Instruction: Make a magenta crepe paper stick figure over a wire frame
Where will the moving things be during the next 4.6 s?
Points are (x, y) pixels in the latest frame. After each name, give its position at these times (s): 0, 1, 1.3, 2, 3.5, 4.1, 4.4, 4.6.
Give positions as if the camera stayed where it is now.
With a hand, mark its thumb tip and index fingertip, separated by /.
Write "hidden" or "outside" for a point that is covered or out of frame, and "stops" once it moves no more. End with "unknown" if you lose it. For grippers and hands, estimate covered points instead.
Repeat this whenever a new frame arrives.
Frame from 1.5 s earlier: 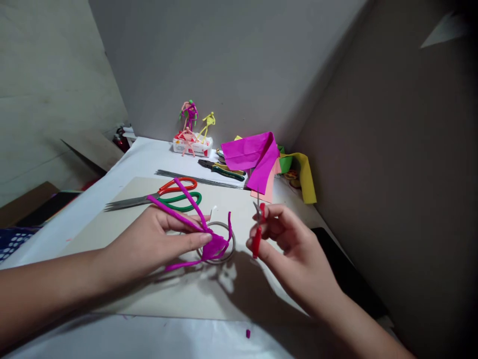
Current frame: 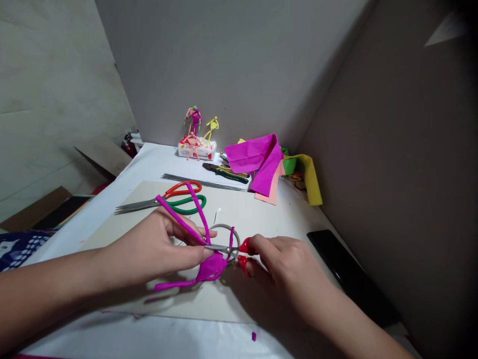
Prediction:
magenta crepe paper stick figure: (212, 263) (212, 248) (212, 249) (213, 249) (212, 249) (218, 250) (227, 248) (247, 252)
small red-handled scissors: (235, 253) (236, 253) (234, 251) (236, 250) (236, 248) (252, 236) (253, 226) (268, 222)
left hand: (212, 251)/(225, 251) (217, 236)/(221, 230) (217, 238)/(221, 229) (218, 236)/(220, 228) (216, 237)/(216, 231) (220, 242)/(223, 232) (217, 251)/(229, 233) (191, 232)/(217, 226)
right hand: (250, 257)/(254, 262) (249, 265)/(254, 268) (248, 261)/(251, 264) (249, 258)/(251, 262) (249, 256)/(252, 261) (240, 253)/(253, 230) (243, 245)/(257, 224) (259, 238)/(267, 215)

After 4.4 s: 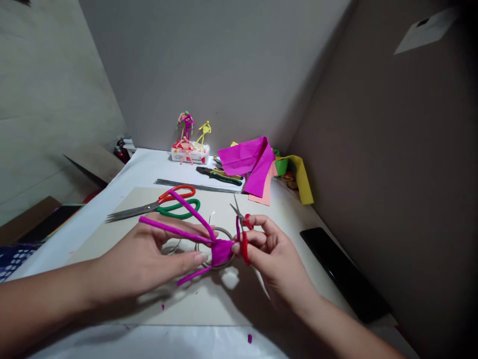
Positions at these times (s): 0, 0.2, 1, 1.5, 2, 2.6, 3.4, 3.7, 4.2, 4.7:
magenta crepe paper stick figure: (219, 250) (239, 253) (213, 274) (198, 192) (200, 204) (203, 215) (204, 219) (206, 219) (204, 214) (208, 219)
small red-handled scissors: (243, 227) (258, 223) (237, 235) (238, 252) (225, 246) (220, 257) (218, 258) (219, 259) (245, 238) (229, 251)
left hand: (209, 254)/(220, 235) (182, 237)/(208, 229) (214, 296)/(178, 311) (199, 221)/(172, 246) (208, 239)/(179, 265) (210, 254)/(180, 279) (212, 260)/(185, 286) (214, 263)/(194, 290) (206, 249)/(193, 287) (205, 243)/(197, 279)
right hand: (234, 247)/(248, 225) (249, 239)/(258, 216) (239, 250)/(249, 228) (228, 265)/(237, 264) (227, 267)/(230, 264) (219, 270)/(222, 269) (216, 271)/(218, 275) (217, 271)/(218, 277) (228, 254)/(233, 251) (237, 265)/(235, 257)

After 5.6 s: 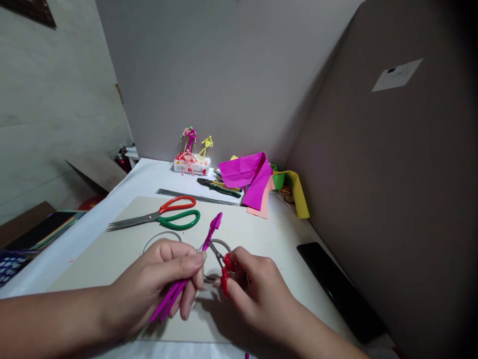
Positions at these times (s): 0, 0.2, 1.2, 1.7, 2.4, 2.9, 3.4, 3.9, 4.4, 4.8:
magenta crepe paper stick figure: (211, 232) (212, 232) (214, 231) (222, 254) (228, 254) (216, 263) (212, 254) (221, 247) (220, 266) (212, 271)
small red-handled scissors: (223, 266) (224, 266) (249, 240) (259, 234) (253, 237) (246, 242) (240, 247) (247, 247) (242, 242) (236, 246)
left hand: (207, 254)/(201, 289) (207, 255)/(203, 289) (207, 249)/(206, 280) (214, 297)/(213, 309) (215, 282)/(224, 303) (223, 278)/(219, 295) (220, 268)/(218, 284) (213, 245)/(216, 268) (215, 259)/(217, 268) (213, 258)/(218, 277)
right hand: (230, 282)/(233, 283) (231, 282)/(235, 283) (233, 253)/(242, 235) (243, 241)/(249, 231) (239, 252)/(249, 233) (232, 253)/(243, 240) (238, 257)/(250, 235) (246, 252)/(257, 235) (232, 263)/(243, 238) (225, 274)/(240, 242)

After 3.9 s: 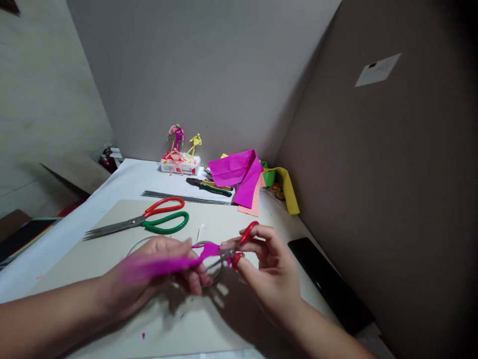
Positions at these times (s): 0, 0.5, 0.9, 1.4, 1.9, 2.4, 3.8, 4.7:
magenta crepe paper stick figure: (206, 251) (207, 272) (198, 279) (186, 264) (187, 248) (187, 253) (183, 261) (186, 265)
small red-handled scissors: (235, 249) (230, 245) (223, 250) (241, 249) (217, 265) (216, 266) (216, 270) (217, 270)
left hand: (197, 251)/(202, 275) (201, 264)/(204, 274) (198, 264)/(203, 284) (186, 244)/(189, 257) (180, 240)/(184, 238) (185, 246)/(189, 248) (178, 243)/(187, 250) (183, 245)/(190, 253)
right hand: (235, 255)/(245, 236) (219, 268)/(232, 239) (211, 281)/(228, 244) (222, 268)/(233, 247) (221, 281)/(229, 280) (223, 283)/(230, 280) (226, 284)/(229, 282) (226, 277)/(231, 283)

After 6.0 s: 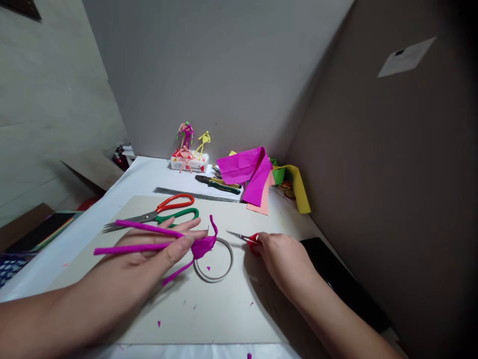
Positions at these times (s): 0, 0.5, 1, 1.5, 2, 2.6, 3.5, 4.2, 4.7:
magenta crepe paper stick figure: (200, 246) (218, 264) (217, 245) (231, 230) (225, 230) (226, 235) (210, 251) (214, 266) (216, 277)
left hand: (184, 252)/(202, 232) (197, 276)/(230, 273) (191, 263)/(227, 251) (186, 251)/(210, 234) unknown
right hand: (261, 243)/(261, 254) (231, 259)/(236, 278) (231, 251)/(240, 265) (245, 238)/(248, 250) (242, 248)/(231, 254) (228, 266)/(231, 270) (209, 299)/(219, 296) (231, 269)/(237, 280) (242, 279)/(230, 264)

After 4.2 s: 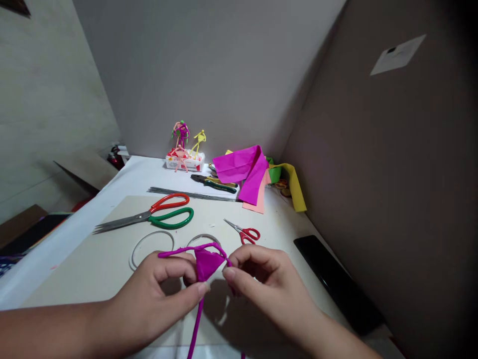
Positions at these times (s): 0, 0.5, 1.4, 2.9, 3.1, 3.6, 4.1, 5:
magenta crepe paper stick figure: (206, 266) (208, 278) (210, 291) (213, 275) (205, 267) (191, 251) (189, 245) (196, 249)
small red-handled scissors: (243, 232) (243, 232) (243, 232) (243, 232) (243, 232) (244, 236) (235, 243) (216, 274)
left hand: (211, 280)/(202, 301) (207, 290)/(196, 313) (201, 302)/(198, 325) (196, 250)/(192, 277) (190, 248)/(185, 271) (172, 249)/(181, 247) (174, 241)/(183, 243) (173, 252)/(182, 256)
right hand: (223, 270)/(229, 280) (234, 279)/(221, 264) (229, 285)/(221, 285) (233, 276)/(226, 273) (252, 235)/(247, 234) (255, 236)/(252, 238) (238, 257)/(237, 265) (229, 292)/(232, 295)

